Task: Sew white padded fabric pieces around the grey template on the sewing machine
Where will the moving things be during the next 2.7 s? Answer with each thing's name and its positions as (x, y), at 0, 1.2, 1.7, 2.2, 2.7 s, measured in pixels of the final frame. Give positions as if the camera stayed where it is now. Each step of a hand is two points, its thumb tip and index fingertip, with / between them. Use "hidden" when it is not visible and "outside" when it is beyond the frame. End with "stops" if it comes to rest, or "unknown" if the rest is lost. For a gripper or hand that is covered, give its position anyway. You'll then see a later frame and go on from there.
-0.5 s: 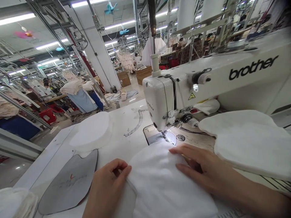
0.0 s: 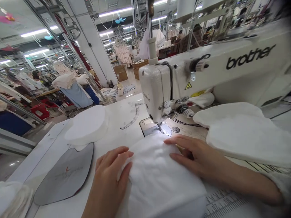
white padded fabric piece: (161, 179) (164, 162) (166, 162) (167, 163) (164, 170)
right hand: (172, 152)/(164, 145) (214, 208)/(195, 201) unknown

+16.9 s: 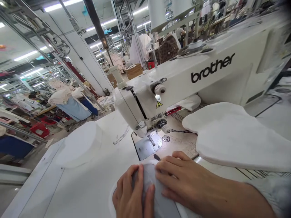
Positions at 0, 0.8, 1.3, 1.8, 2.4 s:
white padded fabric piece: (146, 195) outside outside outside (135, 207)
grey template: (148, 197) outside outside outside (135, 205)
left hand: (144, 183)/(142, 167) (149, 187)/(150, 171) (150, 195)/(152, 176) (162, 197)/(154, 172) (146, 174)/(139, 158)
right hand: (162, 187)/(164, 185) outside/(167, 215) outside outside outside

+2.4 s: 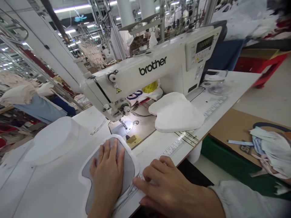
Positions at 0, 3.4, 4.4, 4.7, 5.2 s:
white padded fabric piece: (109, 174) (113, 144) (111, 137) (109, 138) (107, 138)
grey template: (109, 173) (112, 144) (109, 137) (108, 137) (106, 137)
left hand: (118, 150)/(114, 141) (119, 130)/(120, 133) (119, 138)/(125, 133) (119, 137)/(123, 130) (118, 137)/(125, 133)

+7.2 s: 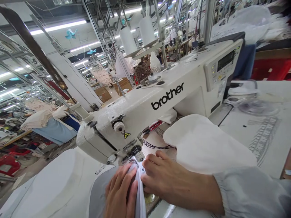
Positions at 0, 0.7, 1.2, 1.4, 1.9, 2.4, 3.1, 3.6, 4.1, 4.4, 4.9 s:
white padded fabric piece: (116, 195) (121, 197) (122, 198) (121, 197) (121, 200) (118, 193) (112, 193) (108, 197) (109, 201) (111, 201) (115, 202)
grey template: (115, 195) (119, 197) (120, 198) (119, 197) (119, 199) (117, 193) (111, 193) (107, 197) (106, 202) (109, 201) (114, 202)
left hand: (130, 184)/(134, 170) (134, 184)/(135, 168) (132, 177)/(131, 165) (133, 175)/(130, 164) (135, 188)/(135, 170) (133, 178)/(131, 165) (132, 179)/(139, 176) (131, 178)/(137, 171) (128, 180)/(136, 172) (126, 181)/(136, 169) (126, 181)/(135, 169)
right hand: (146, 184)/(151, 184) (150, 187)/(154, 191) (151, 179)/(152, 182) (151, 178)/(150, 180) (155, 188)/(155, 195) (152, 179)/(151, 184) (150, 180)/(149, 182) (148, 178)/(146, 180) (149, 176)/(143, 177) (149, 175)/(145, 177) (150, 175)/(148, 178)

